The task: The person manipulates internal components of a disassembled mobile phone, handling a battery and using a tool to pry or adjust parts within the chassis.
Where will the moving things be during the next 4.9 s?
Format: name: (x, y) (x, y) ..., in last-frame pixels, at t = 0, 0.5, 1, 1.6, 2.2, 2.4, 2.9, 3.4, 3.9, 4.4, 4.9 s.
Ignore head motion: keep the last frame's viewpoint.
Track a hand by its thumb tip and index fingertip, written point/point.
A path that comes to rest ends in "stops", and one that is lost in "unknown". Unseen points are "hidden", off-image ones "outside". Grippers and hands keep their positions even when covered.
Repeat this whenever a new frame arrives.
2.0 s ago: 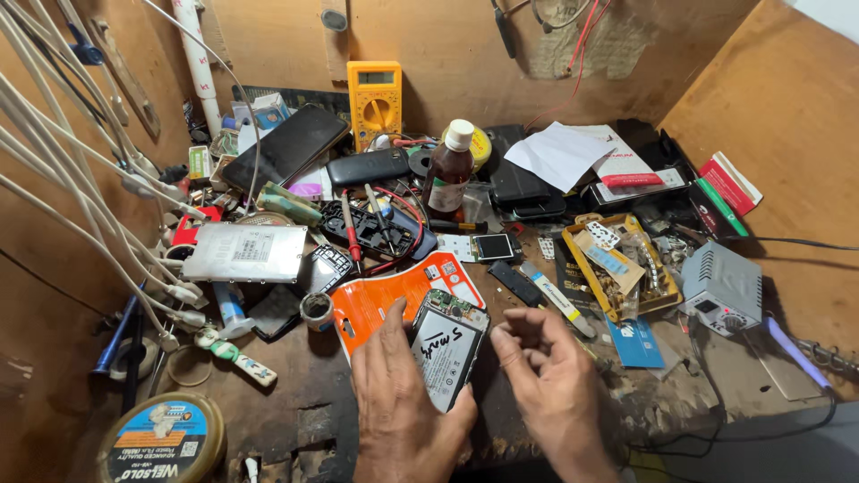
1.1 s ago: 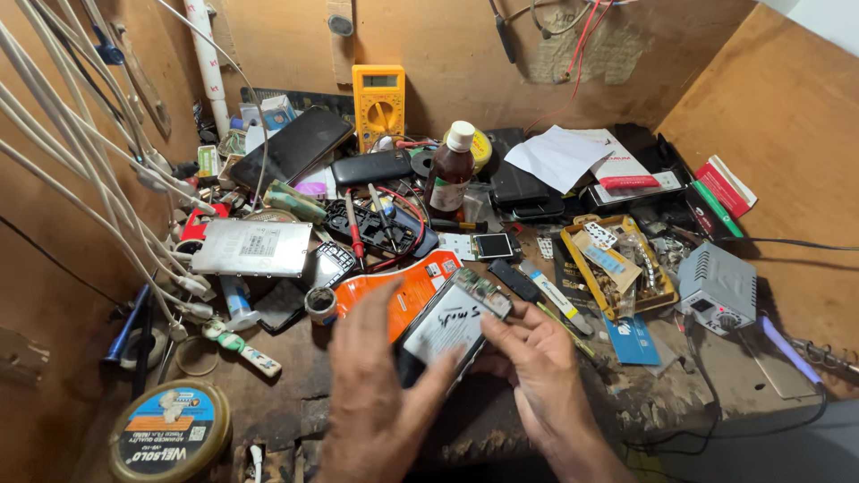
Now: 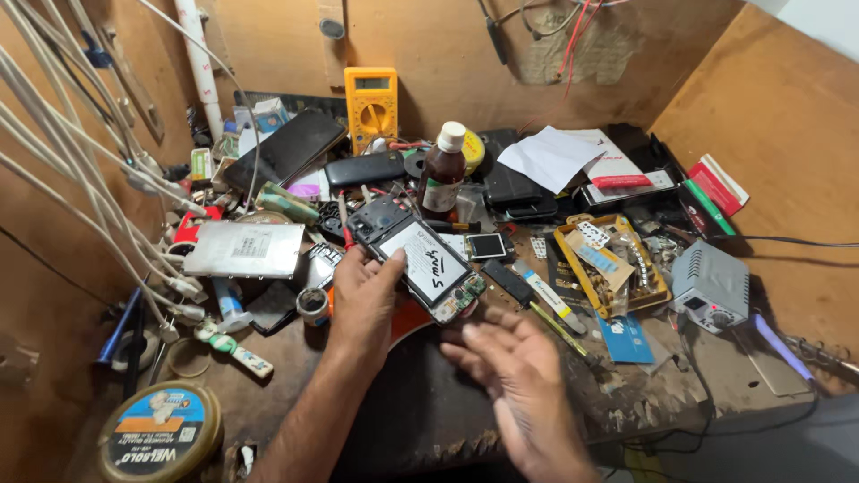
opened smartphone with white battery: (415, 258) (419, 268) (419, 270) (421, 274) (424, 276) (423, 277) (422, 276) (421, 274) stops
tiny black phone component: hidden (479, 313) (477, 319) (475, 320) (485, 325) (488, 326) (496, 330) (490, 328) (485, 321) (454, 319) (421, 325)
right hand: (473, 333)/(483, 315) (485, 315)/(484, 309) (484, 319)/(484, 311) (482, 320)/(482, 314) (502, 318)/(501, 310) (509, 320)/(510, 312) (528, 318)/(526, 309) (492, 332)/(499, 325) (490, 329)/(488, 316) (460, 326)/(459, 318) (428, 332)/(427, 324)

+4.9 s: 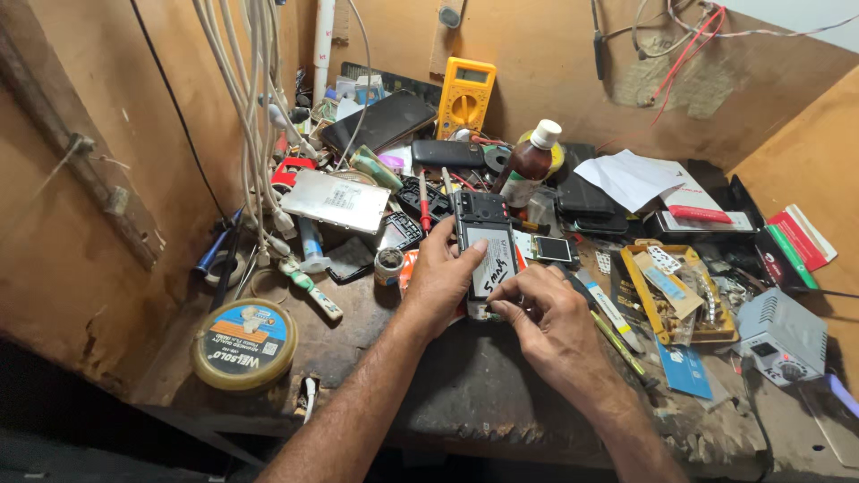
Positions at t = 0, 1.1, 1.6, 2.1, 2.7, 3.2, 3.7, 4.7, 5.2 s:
right hand: (495, 309)/(495, 302) (494, 316)/(492, 299) (489, 319)/(490, 302) (595, 287)/(597, 280) (570, 293)/(587, 283) (573, 310)/(571, 293) (572, 294)/(588, 282) (567, 291)/(577, 287) (524, 317)/(530, 304)

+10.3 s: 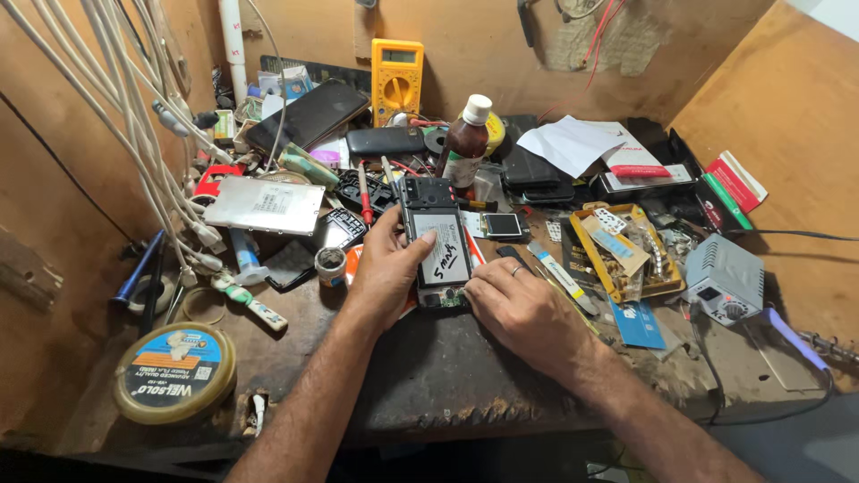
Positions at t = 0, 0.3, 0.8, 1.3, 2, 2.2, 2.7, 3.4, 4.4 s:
opened smartphone with white battery: (436, 243) (432, 233) (428, 214) stops
left hand: (433, 234)/(431, 210) (437, 232)/(438, 213) (432, 212)/(429, 194) stops
right hand: (472, 300)/(471, 286) (475, 286)/(475, 272) (467, 265)/(468, 258) (464, 267)/(465, 255) (464, 271)/(465, 257) (463, 269)/(463, 257) (464, 268)/(462, 255) (464, 258)/(469, 254) (491, 246)/(494, 242)

